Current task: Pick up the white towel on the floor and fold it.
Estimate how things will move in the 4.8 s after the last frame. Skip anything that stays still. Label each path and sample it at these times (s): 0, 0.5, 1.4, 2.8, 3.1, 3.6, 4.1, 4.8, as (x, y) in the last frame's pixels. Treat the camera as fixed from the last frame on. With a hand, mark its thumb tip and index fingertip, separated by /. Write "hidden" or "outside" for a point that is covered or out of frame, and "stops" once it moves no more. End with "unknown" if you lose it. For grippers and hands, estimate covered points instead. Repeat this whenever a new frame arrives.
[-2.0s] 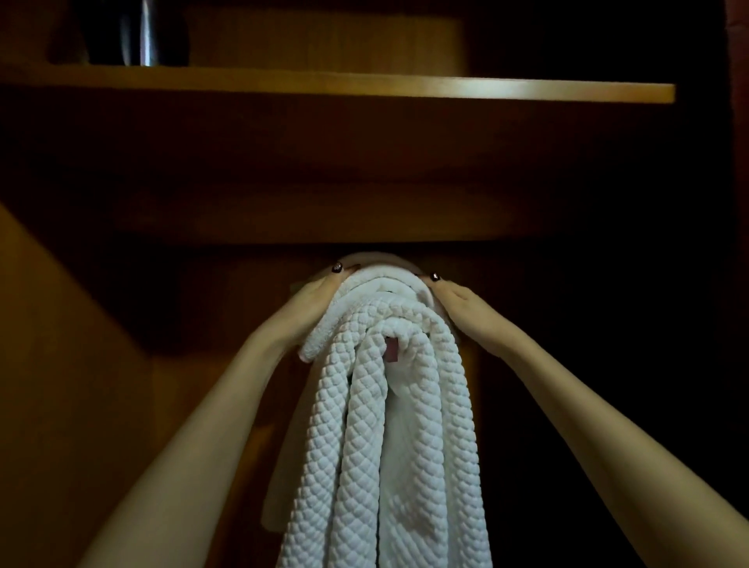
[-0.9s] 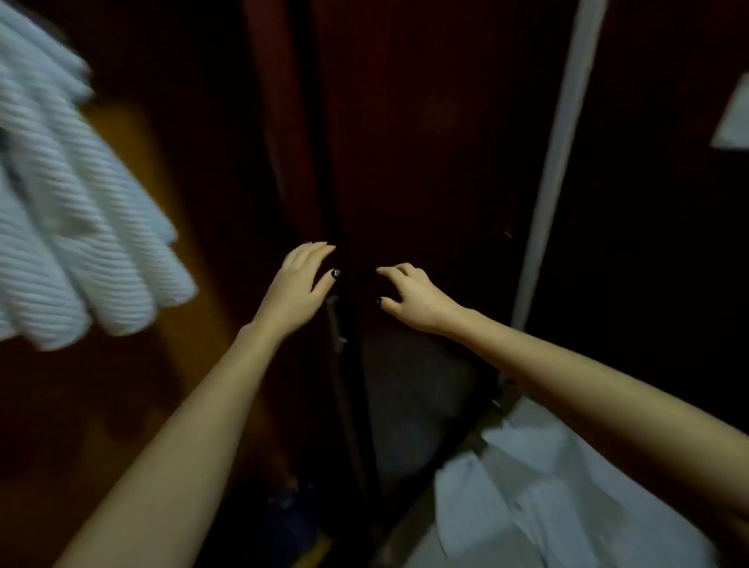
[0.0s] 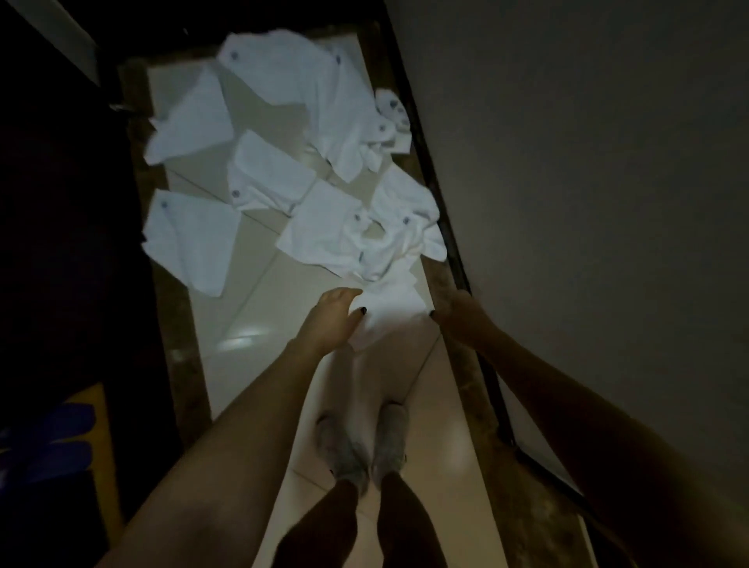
white towel with red flower: (389, 309) (389, 309) (397, 268) hidden hidden hidden hidden hidden
left hand: (361, 308)/(356, 288) (372, 327)/(367, 313) (384, 277)/(388, 251) unknown
right hand: (430, 314)/(441, 300) (403, 305)/(415, 295) (409, 271)/(414, 277) unknown

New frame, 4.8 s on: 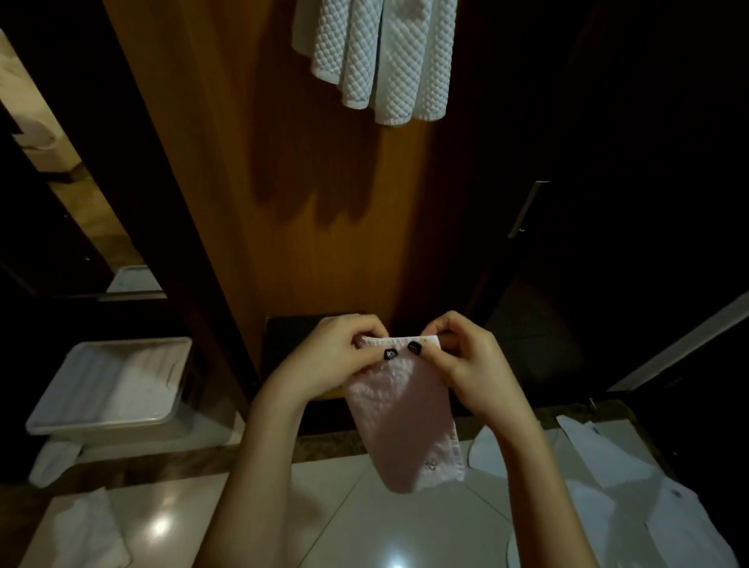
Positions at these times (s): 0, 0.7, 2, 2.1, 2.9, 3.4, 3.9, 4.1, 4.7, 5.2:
white towel with red flower: (405, 410) (417, 384) (431, 269) (419, 238) (410, 206) (417, 221) (411, 234) (418, 236) (395, 214) (391, 65)
left hand: (388, 347)/(390, 353) (416, 334)/(394, 327) (407, 220)/(424, 187) (401, 188)/(412, 147) (369, 135)/(365, 93) (370, 162)/(365, 126) (382, 160)/(375, 118) (390, 151)/(388, 113) (358, 155)/(344, 120) (318, 23)/outside
right hand: (413, 341)/(420, 343) (420, 315)/(413, 309) (466, 260)/(475, 231) (441, 292)/(470, 238) (481, 296)/(486, 309) (503, 298)/(506, 315) (459, 324)/(458, 327) (466, 325)/(457, 349) (472, 283)/(480, 296) (492, 123)/(486, 106)

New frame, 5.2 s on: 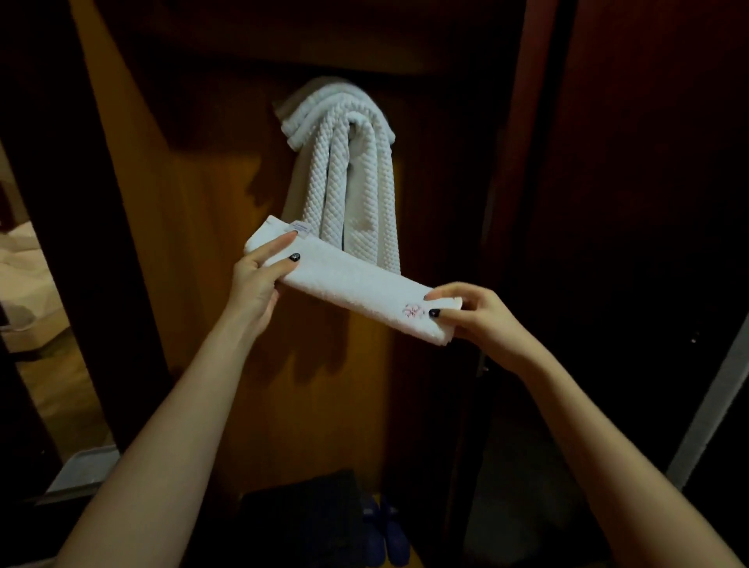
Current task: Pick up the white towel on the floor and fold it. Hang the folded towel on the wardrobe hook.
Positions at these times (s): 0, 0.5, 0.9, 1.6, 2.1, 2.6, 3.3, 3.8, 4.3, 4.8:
white towel with red flower: (353, 282) (346, 151) (345, 84) (345, 37) (340, 83) (340, 86) (343, 82) (353, 84) stops
left hand: (300, 260)/(297, 234) (278, 148)/(278, 128) (283, 82)/(287, 65) (283, 36)/(286, 21) (285, 89)/(288, 83) (291, 100)/(293, 100) (320, 70)/(334, 79) (328, 88)/(333, 75) (444, 281)/(449, 259) outside
right hand: (432, 313)/(425, 303) (421, 152)/(413, 138) (408, 84)/(402, 71) (408, 41)/(403, 28) (387, 99)/(384, 96) (381, 115)/(380, 118) (370, 82)/(371, 112) (373, 105)/(374, 91) (496, 303)/(502, 280) outside

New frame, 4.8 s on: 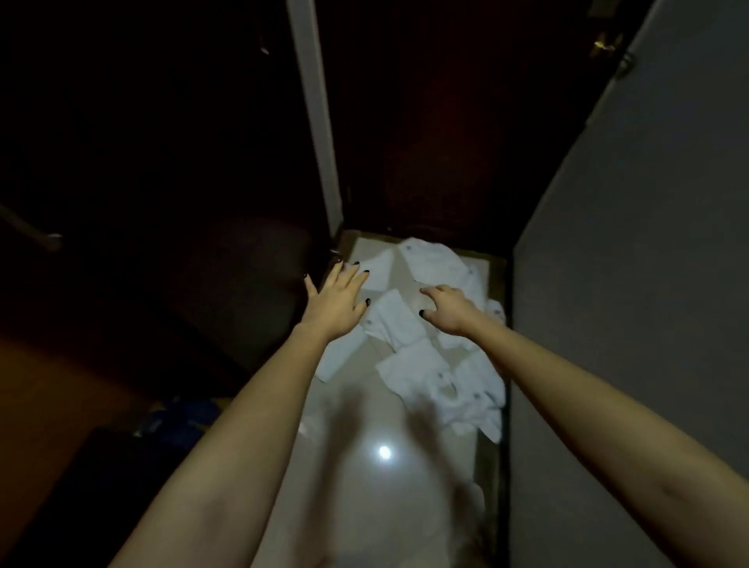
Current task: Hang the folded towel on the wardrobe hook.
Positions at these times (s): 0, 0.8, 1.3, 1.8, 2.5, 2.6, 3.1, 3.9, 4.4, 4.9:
white towel with purple flower: (460, 410) (460, 410) (451, 406) (451, 406) (469, 320) (472, 301) (453, 191) (163, 43) outside outside
left hand: (366, 298)/(364, 269) (471, 380)/(469, 367) (463, 387)/(461, 380) (460, 389)/(454, 391) (459, 296)/(459, 294) (459, 277)/(459, 278) (461, 125)/(455, 126) outside unknown
right hand: (421, 310)/(425, 287) (502, 389)/(503, 387) (472, 385)/(476, 380) (475, 385)/(478, 388) (493, 304)/(492, 302) (497, 285)/(494, 285) (486, 138)/(478, 138) outside unknown

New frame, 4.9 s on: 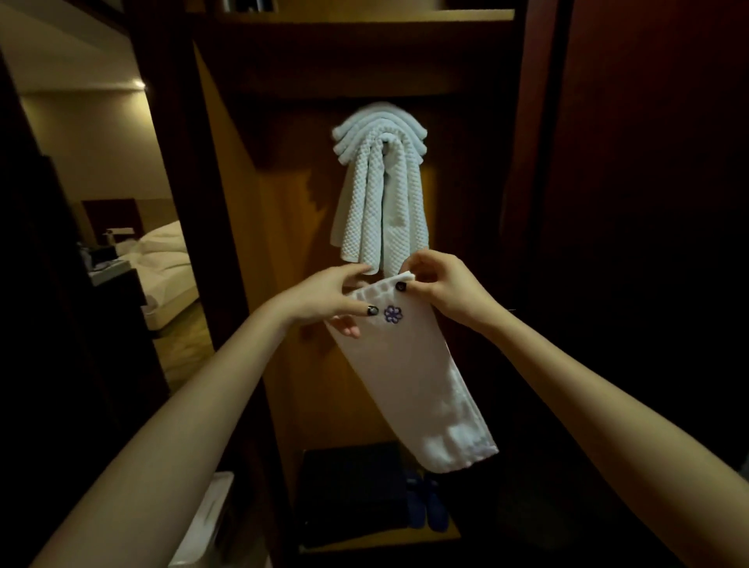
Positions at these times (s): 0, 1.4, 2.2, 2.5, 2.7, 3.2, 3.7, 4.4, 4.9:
white towel with purple flower: (412, 372) (381, 369) (397, 311) (393, 309) (389, 313) (400, 357) (400, 384) (388, 387) (402, 400)
left hand: (371, 310)/(373, 267) (371, 282)/(369, 271) (377, 262)/(376, 226) (374, 269)/(364, 232) (363, 272)/(353, 239) (350, 306)/(342, 282) (370, 325)/(367, 302) (350, 338)/(338, 316) (354, 376)/(347, 352)
right hand: (401, 282)/(402, 277) (384, 286)/(391, 282) (418, 311)/(419, 293) (428, 363)/(430, 362) (439, 375)/(440, 385) (484, 386)/(482, 410) (446, 457)/(442, 473) (450, 443)/(456, 473) (486, 424)/(470, 412)

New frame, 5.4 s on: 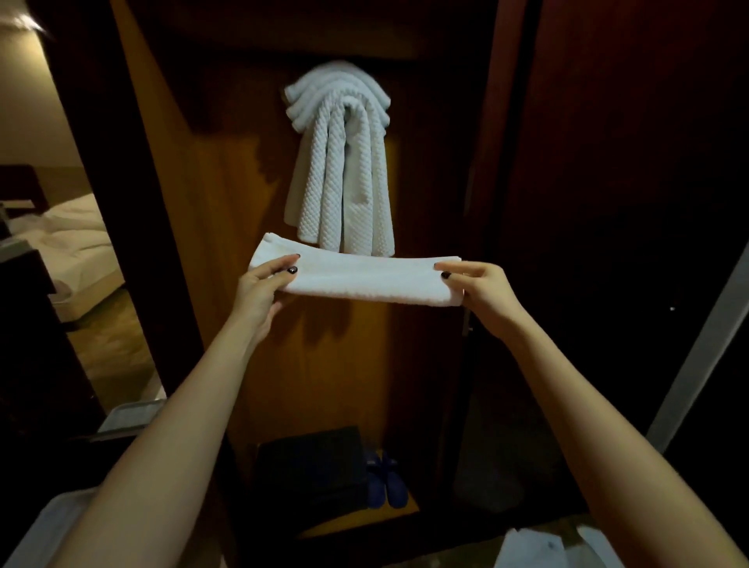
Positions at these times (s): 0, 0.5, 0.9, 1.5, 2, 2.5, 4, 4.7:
white towel with purple flower: (363, 278) (344, 118) (342, 59) (337, 48) (340, 61) (335, 58) (339, 65) (324, 72)
left hand: (296, 274)/(297, 257) (281, 126)/(276, 97) (286, 66)/(280, 38) (288, 52)/(286, 26) (289, 77)/(292, 77) (296, 70)/(296, 83) (328, 51)/(326, 77) (386, 153)/(396, 146)
right hand: (445, 282)/(434, 267) (416, 126)/(409, 115) (400, 64)/(393, 57) (388, 54)/(384, 40) (383, 91)/(382, 95) (383, 86)/(385, 100) (358, 73)/(356, 79) (407, 181)/(419, 165)

